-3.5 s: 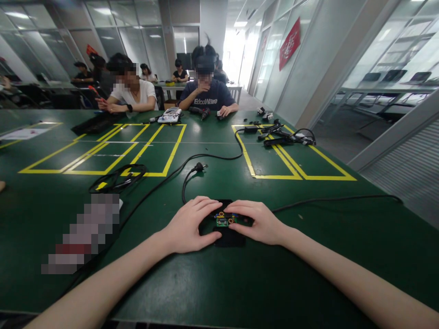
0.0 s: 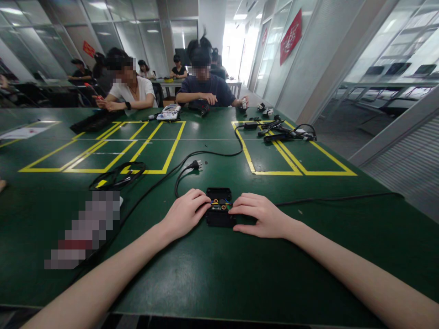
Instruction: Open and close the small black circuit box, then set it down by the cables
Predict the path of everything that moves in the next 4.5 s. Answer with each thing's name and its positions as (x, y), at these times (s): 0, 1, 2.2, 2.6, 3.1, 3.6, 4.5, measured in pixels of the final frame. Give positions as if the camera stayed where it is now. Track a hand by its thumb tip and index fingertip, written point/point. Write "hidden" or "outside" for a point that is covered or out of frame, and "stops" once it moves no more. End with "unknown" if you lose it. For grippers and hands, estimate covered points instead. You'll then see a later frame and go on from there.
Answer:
green circuit board with attached power cord: (219, 206) (221, 205) (221, 217) stops
left hand: (209, 204)/(212, 205) (207, 203)/(210, 203) (207, 215)/(210, 217) (209, 214)/(212, 216) (214, 229)/(210, 218) (213, 224)/(208, 217) (212, 227)/(214, 210)
right hand: (232, 226)/(228, 217) (240, 205)/(227, 195) (239, 216)/(225, 211) (239, 213)/(235, 214) (237, 222)/(238, 219) (236, 221)/(238, 221) (234, 206)/(231, 210)

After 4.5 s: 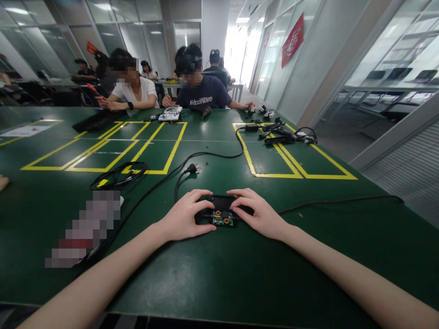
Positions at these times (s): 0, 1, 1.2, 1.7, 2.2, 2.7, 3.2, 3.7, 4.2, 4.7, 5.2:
black plastic box lid: (223, 202) (223, 203) (223, 205) (223, 207) (223, 214) (224, 215) (226, 219) (226, 219) (226, 218) (227, 219) (227, 221)
left hand: (212, 228)/(215, 211) (212, 228)/(208, 209) (212, 228)/(208, 210) (212, 228)/(207, 212) (212, 228)/(212, 214) (214, 224)/(222, 217) (213, 228)/(224, 218) (223, 228)/(222, 219) (224, 227)/(224, 213) (224, 228)/(223, 217) (225, 229)/(225, 213)
right hand: (234, 208)/(231, 211) (234, 207)/(225, 200) (234, 209)/(225, 202) (234, 212)/(228, 208) (237, 227)/(232, 216) (233, 230)/(226, 214) (234, 229)/(225, 216) (229, 228)/(226, 221) (227, 229)/(227, 218) (227, 232)/(226, 218) (230, 237)/(229, 224)

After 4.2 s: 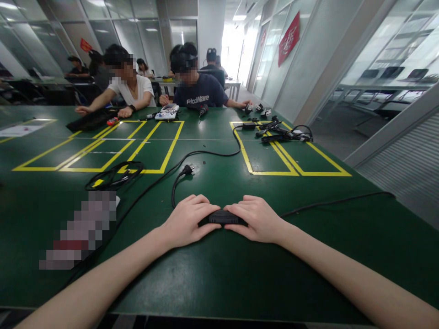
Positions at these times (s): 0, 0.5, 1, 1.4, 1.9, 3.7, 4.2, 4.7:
black plastic box lid: (223, 216) (224, 217) (225, 219) (223, 216) (221, 215) (306, 165) (310, 166) hidden
black plastic box base: (223, 221) (223, 222) (224, 225) (222, 223) (222, 221) (305, 170) (304, 169) hidden
left hand: (221, 225)/(221, 211) (221, 226)/(220, 215) (222, 227)/(222, 212) (221, 222)/(216, 214) (222, 221)/(214, 217) (208, 215)/(213, 209) stops
right hand: (224, 227)/(224, 216) (223, 230)/(223, 216) (227, 235)/(226, 222) (224, 232)/(218, 212) (225, 226)/(212, 210) (300, 168)/(307, 164) (305, 164)/(313, 165) unknown

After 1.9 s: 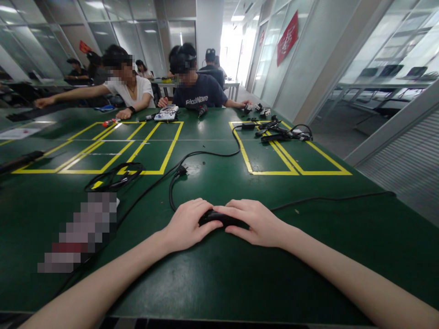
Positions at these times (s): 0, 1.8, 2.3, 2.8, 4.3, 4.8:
green circuit board with attached power cord: hidden hidden hidden hidden (303, 166) (258, 174)
black plastic box lid: (221, 217) (306, 164) (310, 165) hidden hidden hidden
black plastic box base: (222, 222) (305, 169) (304, 169) hidden (293, 169) (252, 182)
left hand: (222, 222)/(214, 218) (208, 216)/(213, 209) stops
right hand: (225, 227)/(212, 211) (300, 167)/(307, 163) (305, 163)/(313, 164) unknown

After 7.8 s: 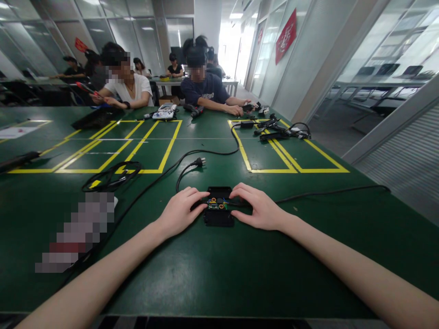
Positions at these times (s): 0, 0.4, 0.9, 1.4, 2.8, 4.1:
green circuit board with attached power cord: (217, 204) (218, 204) (217, 202) (220, 216) (218, 210) (218, 212)
left hand: (205, 204)/(210, 197) (204, 203)/(210, 196) (205, 201)/(210, 196) (205, 214)/(209, 214) (204, 209)/(208, 211) (211, 220)/(212, 183)
right hand: (233, 211)/(230, 202) (230, 215)/(224, 197) (232, 205)/(230, 203) (237, 213)/(234, 216) (233, 210)/(232, 215) (229, 201)/(222, 190)

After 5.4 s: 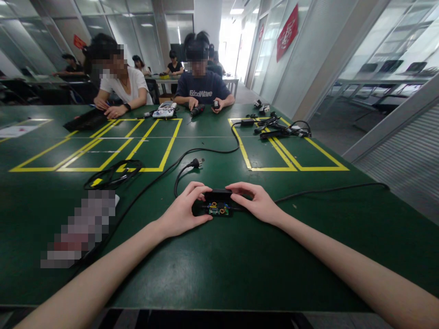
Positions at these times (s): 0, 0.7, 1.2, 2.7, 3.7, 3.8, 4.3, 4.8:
black plastic box lid: (218, 196) (219, 203) stops
left hand: (209, 216)/(213, 193) (209, 217)/(213, 202) (211, 213)/(211, 204) (217, 214)/(219, 203) (216, 208)/(218, 206) (217, 210)/(218, 206) (219, 216)/(215, 202) (218, 212)/(213, 208)
right hand: (230, 196)/(224, 191) (231, 208)/(226, 204) (231, 215)/(221, 204) (222, 216)/(218, 204) (231, 209)/(216, 203) (231, 209)/(216, 205) (225, 215)/(218, 203) (224, 218)/(216, 203)

